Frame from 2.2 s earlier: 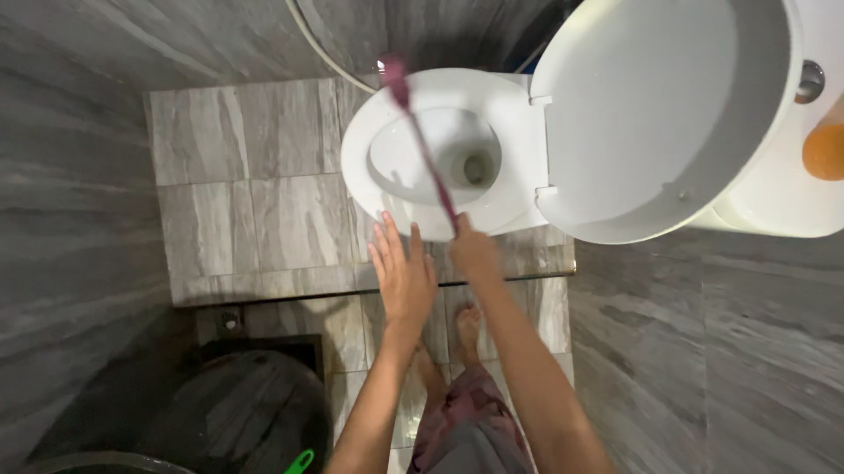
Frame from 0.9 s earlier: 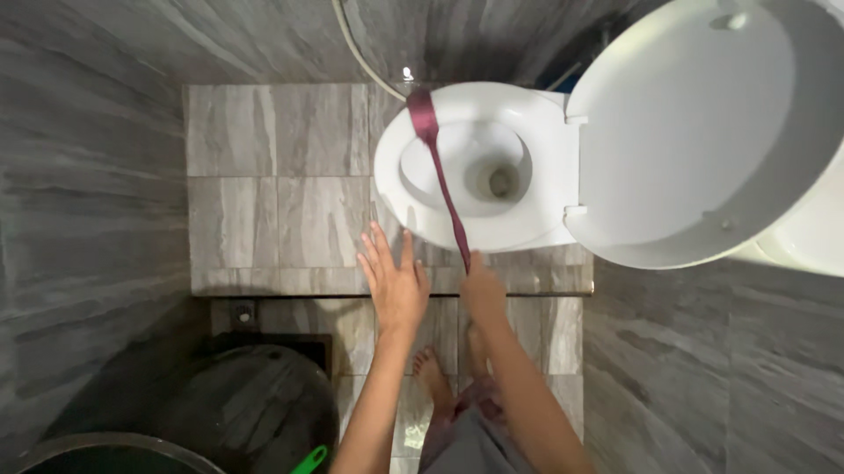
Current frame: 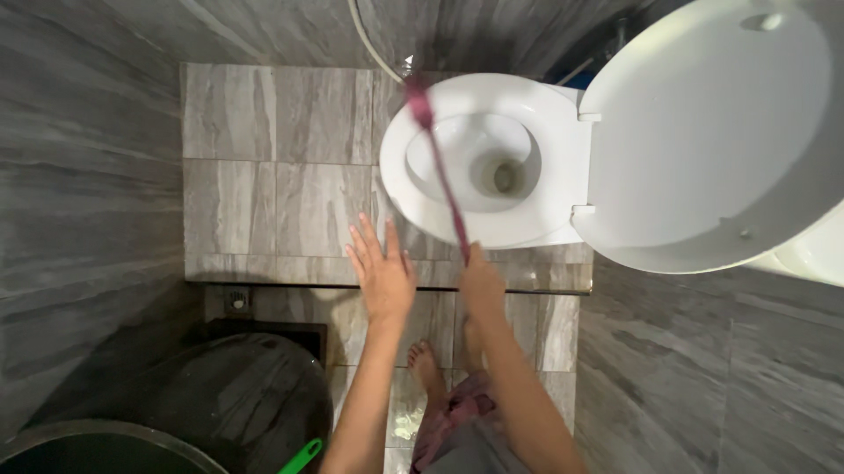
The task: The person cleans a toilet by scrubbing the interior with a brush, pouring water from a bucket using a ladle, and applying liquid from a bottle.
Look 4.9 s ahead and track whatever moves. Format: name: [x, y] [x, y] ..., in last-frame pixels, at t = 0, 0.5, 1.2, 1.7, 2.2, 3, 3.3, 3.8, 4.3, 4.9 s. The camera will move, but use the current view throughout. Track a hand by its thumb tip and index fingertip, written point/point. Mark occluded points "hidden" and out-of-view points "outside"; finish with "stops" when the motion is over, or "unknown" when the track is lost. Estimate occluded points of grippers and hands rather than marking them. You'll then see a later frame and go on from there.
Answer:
maroon long-handled toilet brush: [440, 169] [467, 156] [422, 219] [426, 239] [425, 226] [425, 228] [466, 251] [492, 243] [496, 257] [483, 249]
left hand: [404, 255]/[387, 219] [408, 259]/[391, 224] [412, 260]/[399, 226] [408, 277]/[393, 241] [406, 282]/[394, 245] [430, 312]/[415, 278] [437, 310]/[423, 277] [452, 312]/[438, 281] [452, 312]/[438, 280] [456, 322]/[445, 288]
right hand: [471, 264]/[477, 242] [474, 247]/[482, 231] [461, 304]/[464, 295] [480, 323]/[481, 299] [475, 308]/[477, 293] [486, 305]/[486, 299] [530, 330]/[526, 315] [536, 337]/[540, 314] [552, 341]/[555, 324] [533, 337]/[533, 316]

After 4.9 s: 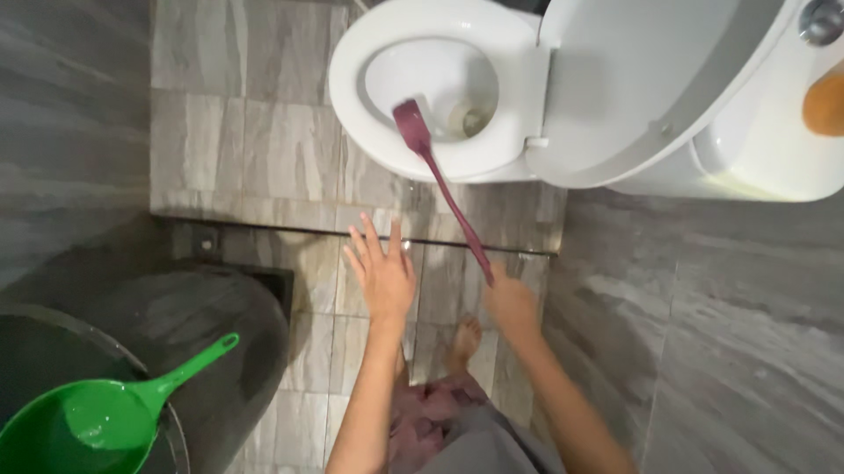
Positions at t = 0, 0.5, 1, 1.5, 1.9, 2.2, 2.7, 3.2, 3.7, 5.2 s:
maroon long-handled toilet brush: [446, 194] [430, 206] [472, 219] [493, 213] [487, 211] [460, 209] [505, 203] [525, 137] [536, 159] [514, 140]
left hand: [404, 255]/[394, 219] [380, 266]/[373, 228] [406, 263]/[401, 224] [406, 257]/[404, 217] [411, 258]/[412, 221] [424, 261]/[425, 225] [414, 252]/[415, 216] [415, 225]/[415, 186] [437, 209]/[441, 170] [416, 185]/[403, 139]
right hand: [489, 284]/[492, 264] [465, 302]/[468, 290] [470, 321]/[480, 309] [490, 317]/[503, 304] [494, 315]/[500, 302] [484, 310]/[488, 302] [509, 307]/[516, 298] [524, 246]/[532, 240] [518, 260]/[535, 241] [482, 220]/[493, 220]

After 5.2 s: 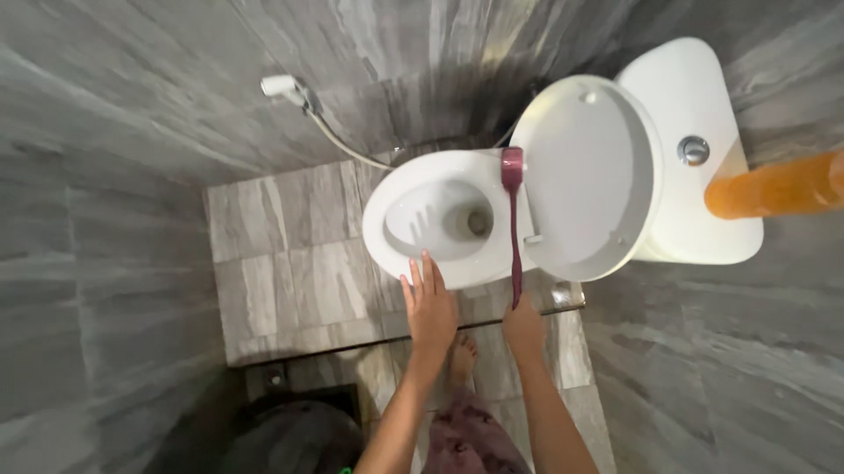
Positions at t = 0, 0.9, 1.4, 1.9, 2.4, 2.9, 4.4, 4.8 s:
maroon long-handled toilet brush: [513, 229] [464, 226] [449, 227] [404, 245] [449, 253] [463, 247] [393, 289] [445, 271]
left hand: [449, 293]/[430, 262] [433, 248]/[439, 200] [407, 250]/[437, 218] [348, 252]/[391, 233] [373, 225]/[409, 212] [392, 195]/[422, 186] [375, 229]/[406, 227] [376, 228]/[412, 213]
right hand: [508, 300]/[517, 295] [462, 290]/[475, 286] [436, 282]/[439, 285] [354, 297]/[364, 302] [383, 273]/[408, 279] [386, 250]/[413, 253] [311, 307]/[341, 311] [360, 285]/[389, 293]

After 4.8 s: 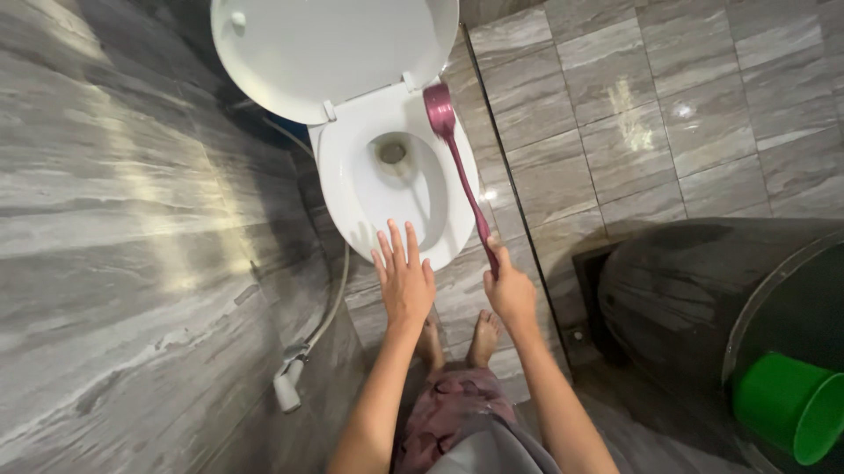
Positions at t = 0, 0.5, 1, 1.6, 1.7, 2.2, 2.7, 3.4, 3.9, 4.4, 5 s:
maroon long-handled toilet brush: [463, 179] [392, 103] [359, 101] [336, 154] [368, 169] [429, 151] [381, 122] [427, 73] [467, 78] [469, 121] [433, 153]
left hand: [427, 262]/[407, 224] [373, 233]/[339, 199] [369, 236]/[336, 205] [369, 243]/[335, 213] [369, 241]/[333, 213] [368, 244]/[338, 215] [381, 220]/[350, 185] [391, 223]/[364, 187] [401, 213]/[366, 178] [406, 218]/[375, 183] [393, 220]/[362, 187]
right hand: [489, 271]/[494, 238] [427, 208]/[424, 177] [407, 210]/[402, 182] [409, 236]/[397, 208] [426, 246]/[413, 217] [475, 230]/[469, 202] [442, 214]/[433, 186] [485, 189]/[481, 163] [505, 192]/[503, 163] [498, 221]/[500, 194] [450, 241]/[453, 211]

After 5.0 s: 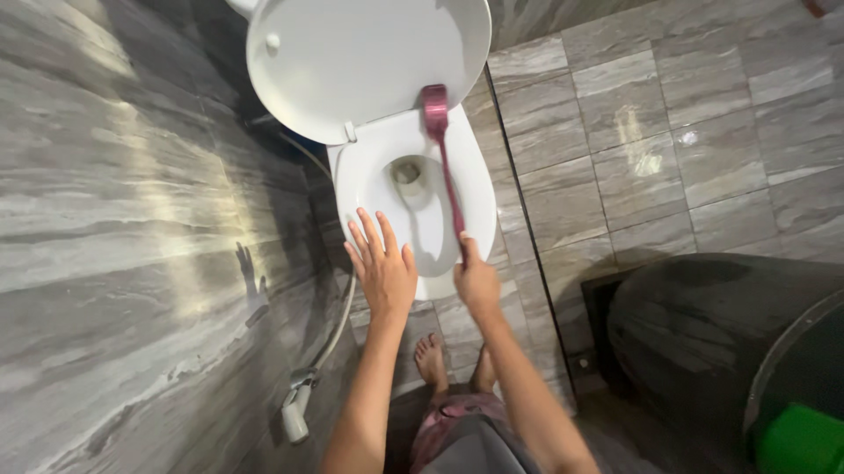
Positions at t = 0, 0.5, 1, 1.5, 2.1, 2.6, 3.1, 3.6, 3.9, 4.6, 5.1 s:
maroon long-handled toilet brush: [447, 178] [438, 178] [414, 184] [403, 255] [448, 295] [484, 281] [493, 227] [449, 180] [437, 183] [429, 210] [400, 233]
left hand: [407, 247]/[378, 213] [393, 256]/[361, 224] [388, 269]/[356, 239] [374, 281]/[341, 252] [402, 290]/[374, 258] [432, 291]/[410, 256] [430, 290]/[409, 256] [421, 284]/[398, 252] [405, 287]/[380, 257] [409, 287]/[383, 257] [399, 289]/[372, 262]
right hand: [461, 266]/[465, 236] [464, 269]/[460, 239] [454, 273]/[446, 243] [477, 317]/[456, 291] [514, 361]/[497, 338] [552, 345]/[533, 319] [553, 308]/[537, 280] [478, 274]/[474, 241] [471, 275]/[464, 245] [469, 298]/[461, 269] [433, 316]/[434, 285]

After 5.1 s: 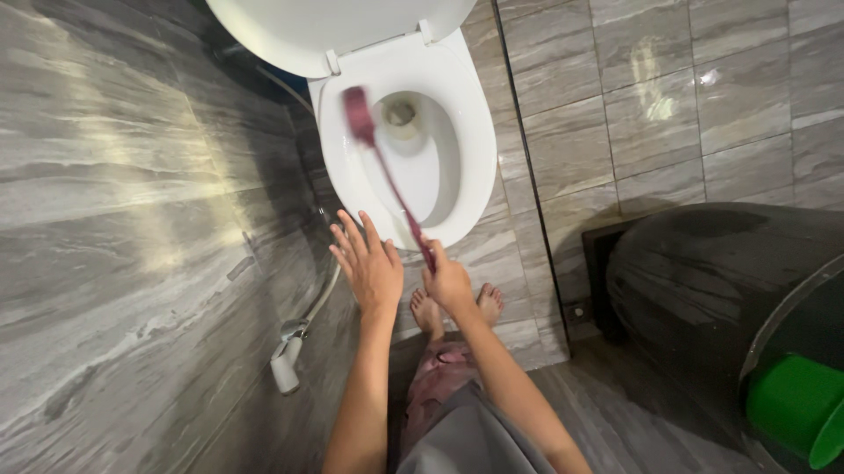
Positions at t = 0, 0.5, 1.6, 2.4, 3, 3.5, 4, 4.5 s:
maroon long-handled toilet brush: [390, 182] [441, 207] [399, 223] [414, 218] [488, 225] [480, 159] [472, 128] [458, 253]
left hand: [389, 242]/[360, 212] [375, 243]/[345, 215] [369, 254]/[340, 225] [398, 252]/[372, 222] [410, 257]/[386, 222] [408, 249]/[386, 213] [394, 245]/[370, 213] [379, 253]/[353, 223]
right hand: [425, 269]/[426, 237] [435, 265]/[445, 244] [411, 285]/[420, 257] [446, 276]/[443, 252] [536, 247]/[518, 230] [523, 195]/[505, 182] [530, 159]/[506, 137] [480, 293]/[477, 266]

